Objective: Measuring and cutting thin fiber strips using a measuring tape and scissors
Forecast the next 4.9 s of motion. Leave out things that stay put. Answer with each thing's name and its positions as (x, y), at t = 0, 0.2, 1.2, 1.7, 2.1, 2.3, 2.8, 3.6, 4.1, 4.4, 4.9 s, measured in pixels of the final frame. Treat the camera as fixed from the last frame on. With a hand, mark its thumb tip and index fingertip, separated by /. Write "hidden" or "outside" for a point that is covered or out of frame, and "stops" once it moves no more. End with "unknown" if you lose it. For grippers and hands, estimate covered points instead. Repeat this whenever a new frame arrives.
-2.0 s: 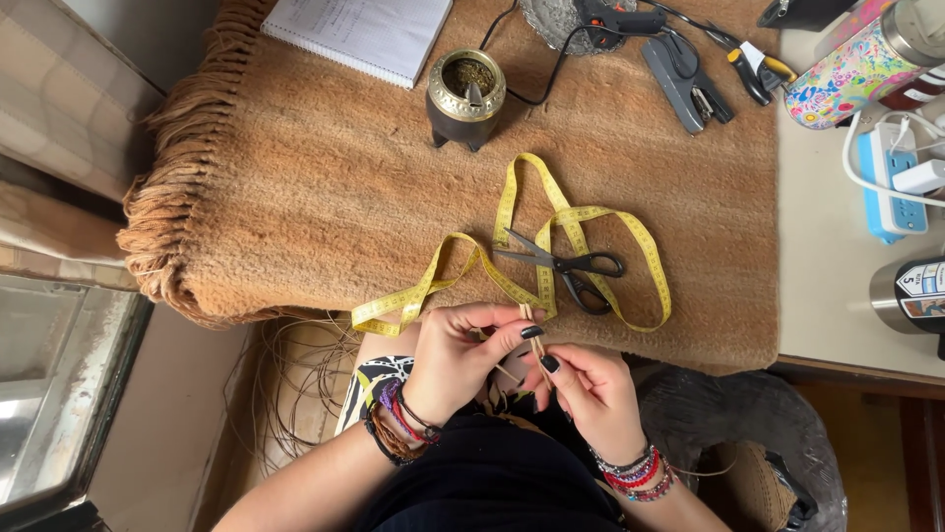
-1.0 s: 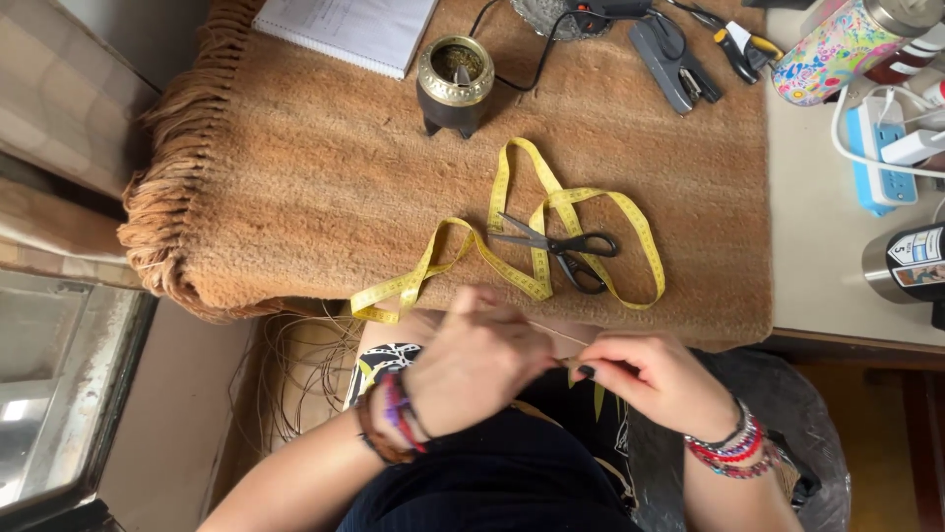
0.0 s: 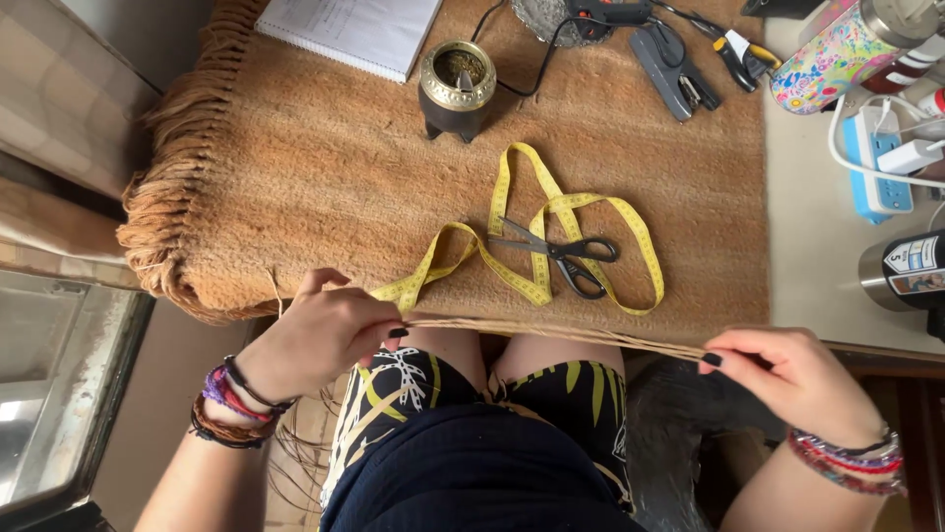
bundle of thin tan fiber strips: (539, 331) (515, 396) (548, 321) (561, 342) (549, 331) (568, 353) (565, 357) (563, 354) (551, 339) (563, 328) (561, 348)
left hand: (404, 334)/(396, 347) (522, 379)/(533, 323) (421, 329)/(422, 325) (532, 342)/(530, 343) (440, 343)/(437, 323) (561, 360)/(556, 352) (561, 390)/(562, 345) (558, 353)/(550, 348) (490, 350)/(489, 317) (469, 332)/(484, 339) (548, 355)/(539, 352)
right hand: (714, 359)/(703, 365) (609, 368)/(604, 371) (713, 338)/(698, 330) (593, 345)/(577, 337) (688, 350)/(674, 341) (594, 351)/(585, 350) (600, 357)/(593, 354) (574, 347)/(571, 347) (623, 349)/(611, 338) (654, 345)/(638, 331) (585, 347)/(574, 347)

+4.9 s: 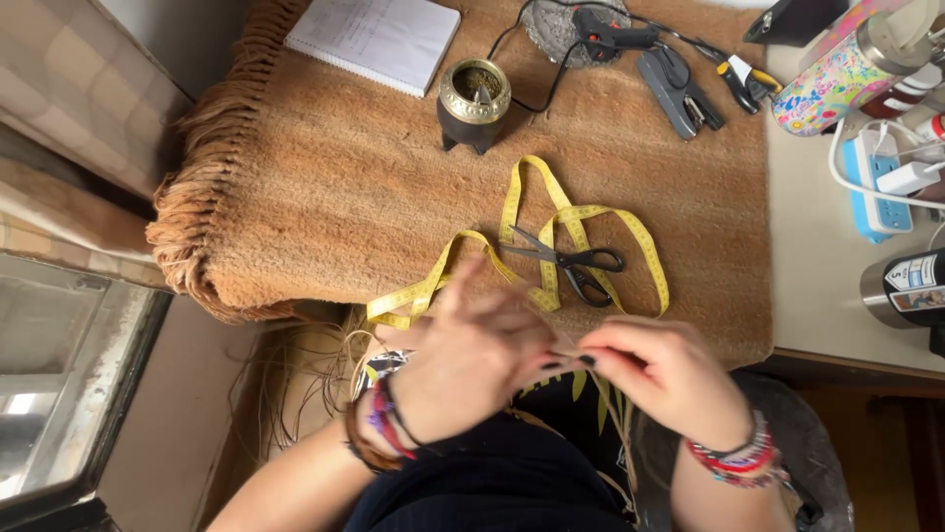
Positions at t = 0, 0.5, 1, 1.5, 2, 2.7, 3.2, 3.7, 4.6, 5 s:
bundle of thin tan fiber strips: (567, 355) (552, 352) (536, 304) (534, 314) (537, 320) (565, 354) (561, 348) (536, 328) (552, 347) (536, 324)
left hand: (555, 360)/(546, 358) (486, 353)/(452, 357) (511, 314)/(514, 308) (487, 319)/(495, 310) (426, 313)/(468, 312) (544, 365)/(534, 377) (544, 361)/(537, 330) (412, 333)/(420, 316) (547, 353)/(548, 338) (459, 326)/(462, 322)
right hand: (590, 355)/(580, 355) (634, 359)/(623, 347) (587, 347)/(615, 326) (588, 335)/(565, 313) (624, 341)/(607, 332) (596, 362)/(582, 355) (609, 357)/(601, 349) (681, 351)/(668, 347) (563, 349)/(558, 347) (622, 334)/(611, 331)

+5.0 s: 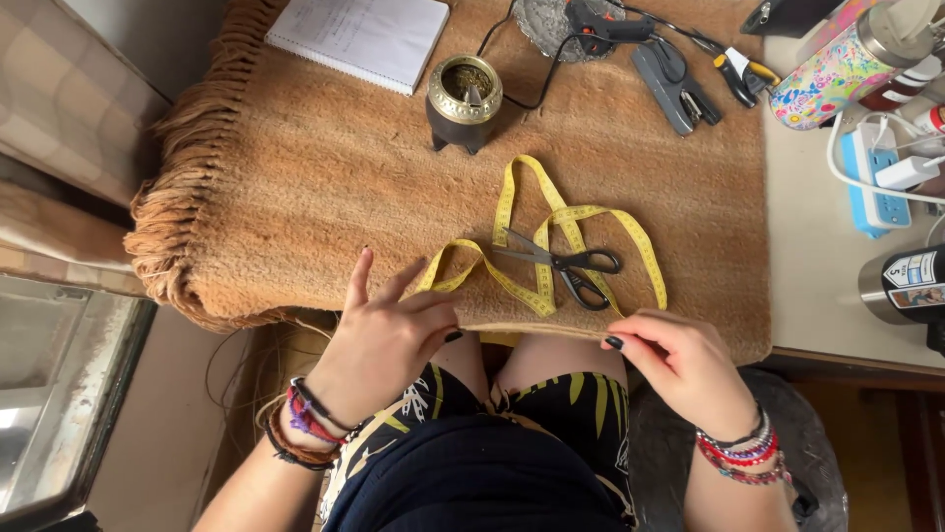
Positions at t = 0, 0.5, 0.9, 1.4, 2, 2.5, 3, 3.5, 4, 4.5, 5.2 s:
bundle of thin tan fiber strips: (532, 330) (523, 320) (496, 287) (473, 268) (507, 317) (498, 311) (513, 314) (523, 270) (531, 273) (535, 295) (544, 329)
black-handled scissors: (561, 263) (561, 263) (562, 270) (598, 303) (543, 328) (568, 306) (559, 258) stops
left hand: (453, 334)/(456, 330) (501, 327)/(505, 327) (459, 298)/(454, 314) (448, 280)/(448, 292) (491, 325)/(488, 331) (483, 321)/(480, 350) (495, 317)/(496, 348) (514, 278)/(534, 277) (525, 281)/(542, 286) (526, 296)/(534, 291) (470, 313)/(460, 314)
right hand: (620, 338)/(609, 335) (605, 286)/(597, 262) (584, 299)/(579, 271) (595, 360)/(586, 314) (539, 346)/(522, 354) (565, 347)/(561, 328) (540, 329)/(530, 317) (531, 302)/(521, 300) (539, 312)/(528, 308) (549, 315)/(550, 339) (630, 352)/(606, 332)

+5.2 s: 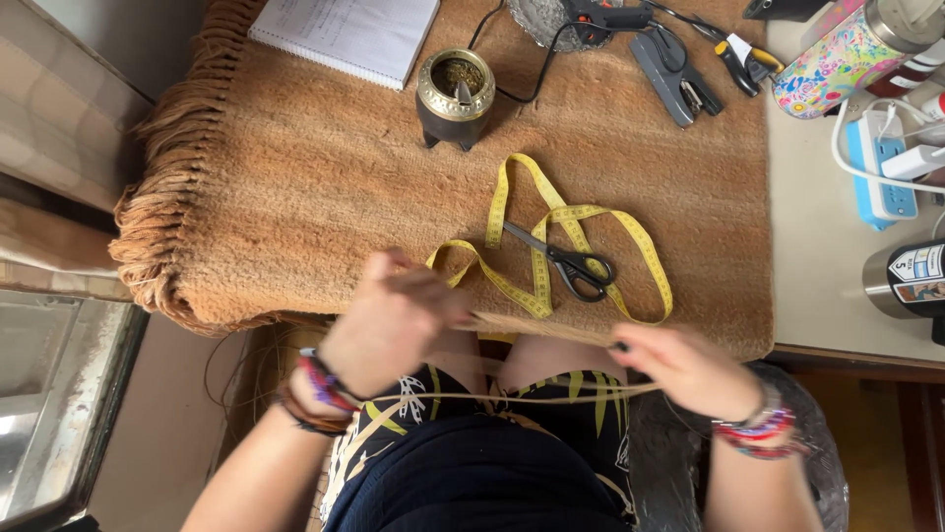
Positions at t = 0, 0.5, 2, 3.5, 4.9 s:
bundle of thin tan fiber strips: (543, 330) (551, 368) (545, 355) (563, 336) (531, 306)
left hand: (467, 315)/(457, 316) (563, 384)/(554, 332) (552, 380)/(547, 303) (521, 346)/(531, 338) (429, 351)/(432, 287)
right hand: (632, 351)/(607, 330) (566, 366)/(563, 366) (583, 356)/(574, 352) (599, 345)/(587, 333) (648, 333)/(633, 322)

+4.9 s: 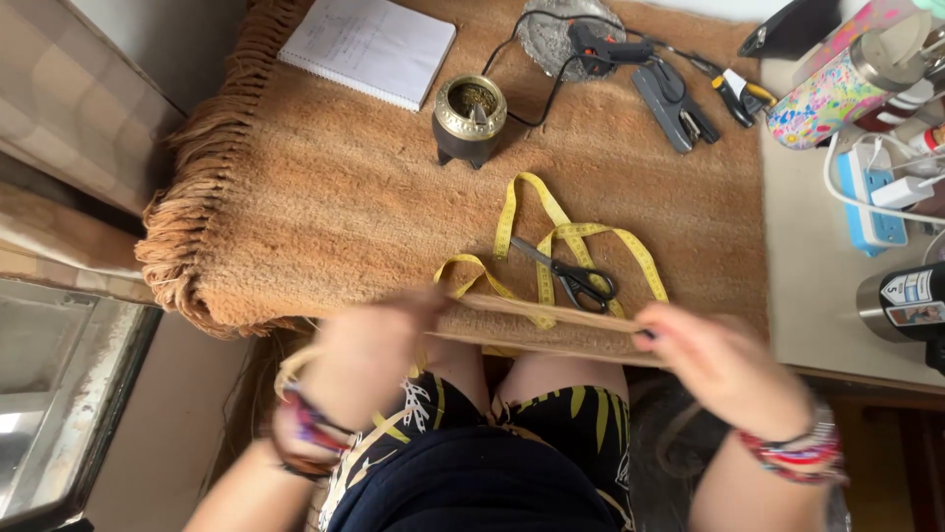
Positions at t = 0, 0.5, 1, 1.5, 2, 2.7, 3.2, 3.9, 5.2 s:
bundle of thin tan fiber strips: (539, 312) (557, 356) (536, 361) (536, 336) (541, 313) (536, 312) (548, 330) (550, 351) (497, 294)
black-handled scissors: (563, 272) (563, 272) (563, 272) (563, 272) (563, 272) (563, 272) (563, 272) (563, 272) (553, 330)
left hand: (439, 353)/(444, 292) (570, 377)/(549, 350) (513, 387)/(509, 306) (386, 351)/(414, 326) (398, 307)/(386, 304) (403, 304)/(394, 304) (444, 327)/(485, 316) (502, 357)/(517, 357) (483, 309)/(481, 318)
right hand: (652, 339)/(637, 330) (580, 361)/(575, 355) (591, 365)/(583, 355) (680, 356)/(665, 341) (698, 350)/(700, 366) (680, 344)/(672, 342) (624, 347)/(613, 329) (593, 358)/(590, 352) (565, 373)/(527, 362)

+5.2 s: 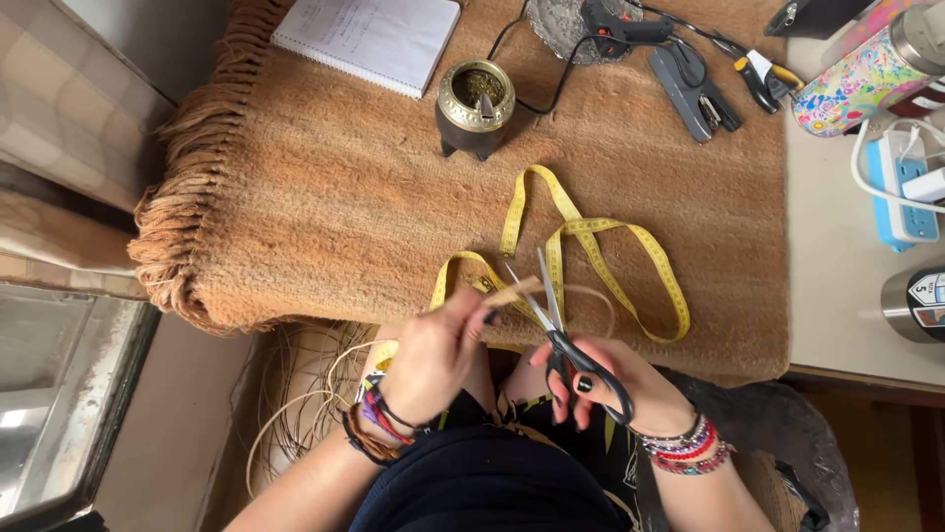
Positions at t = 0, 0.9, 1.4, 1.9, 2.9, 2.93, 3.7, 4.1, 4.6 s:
bundle of thin tan fiber strips: (502, 297) (506, 295) (508, 305) (530, 319) (529, 298) (529, 299) (552, 368) (558, 365) (564, 403)
black-handled scissors: (561, 340) (576, 311) (591, 272) stops
left hand: (488, 313)/(485, 322) (501, 308)/(502, 341) (508, 316)/(511, 353) (523, 333)/(526, 362) (532, 316)/(554, 316) (534, 316)/(555, 318) (500, 334)/(523, 278) (428, 353)/(468, 355) (568, 468)/(575, 359)
right hand: (574, 384)/(533, 367) (590, 323)/(572, 330) (575, 304)/(560, 280) (570, 320)/(548, 293) (536, 336)/(544, 316) (535, 338)/(539, 314) (603, 379)/(591, 379) (667, 397)/(648, 365) (603, 411)/(594, 390)

